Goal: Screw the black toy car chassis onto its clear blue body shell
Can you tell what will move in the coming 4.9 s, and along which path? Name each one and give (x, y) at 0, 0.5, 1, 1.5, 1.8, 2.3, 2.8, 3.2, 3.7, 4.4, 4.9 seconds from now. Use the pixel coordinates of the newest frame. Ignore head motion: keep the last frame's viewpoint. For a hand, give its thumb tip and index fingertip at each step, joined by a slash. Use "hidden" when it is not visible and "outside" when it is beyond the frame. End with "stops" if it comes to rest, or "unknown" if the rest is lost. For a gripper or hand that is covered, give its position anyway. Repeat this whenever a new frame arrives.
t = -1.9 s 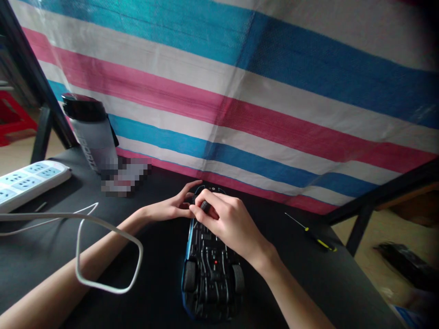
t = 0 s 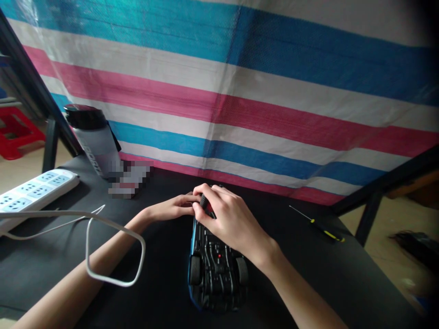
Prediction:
right hand: (199, 207)/(195, 200) (200, 205)/(193, 204) (199, 204)/(193, 205) (200, 203)/(192, 199) (201, 204)/(195, 202) (202, 202)/(197, 203) (201, 204)/(195, 202) (201, 202)/(198, 204) (201, 204)/(198, 210) (202, 208)/(195, 204) (200, 208)/(193, 202)

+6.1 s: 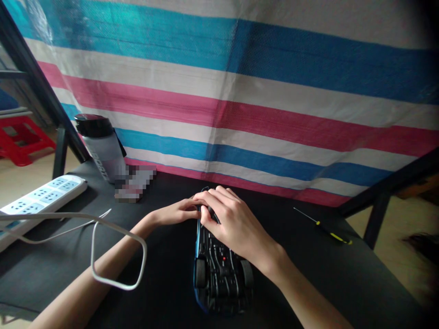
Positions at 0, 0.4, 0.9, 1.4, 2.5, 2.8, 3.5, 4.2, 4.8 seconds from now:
right hand: (201, 209)/(195, 206) (203, 207)/(200, 208) (202, 207)/(198, 206) (201, 208)/(197, 205) (205, 206)/(201, 205) (201, 208)/(198, 205) (203, 207)/(197, 204) (206, 204)/(204, 206) (205, 208)/(204, 208)

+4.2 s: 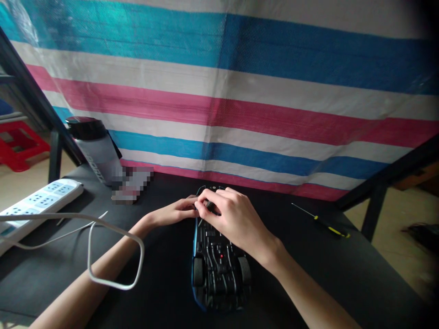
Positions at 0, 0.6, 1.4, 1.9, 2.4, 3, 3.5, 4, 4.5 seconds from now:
black-handled screwdriver: (209, 206) (208, 207) (205, 206) (209, 204) (258, 227) (248, 229) hidden hidden hidden
left hand: (202, 214)/(207, 213) (202, 215)/(206, 215) (202, 214)/(207, 214) (202, 214)/(211, 207) (200, 212)/(201, 181) (200, 208)/(205, 200) stops
right hand: (201, 204)/(200, 206) (200, 208)/(200, 208) (199, 208)/(197, 206) (206, 213)/(200, 206) (253, 215)/(249, 216) (253, 201)/(251, 208) (206, 195)/(217, 180) (197, 197)/(211, 181) (199, 197)/(212, 178)

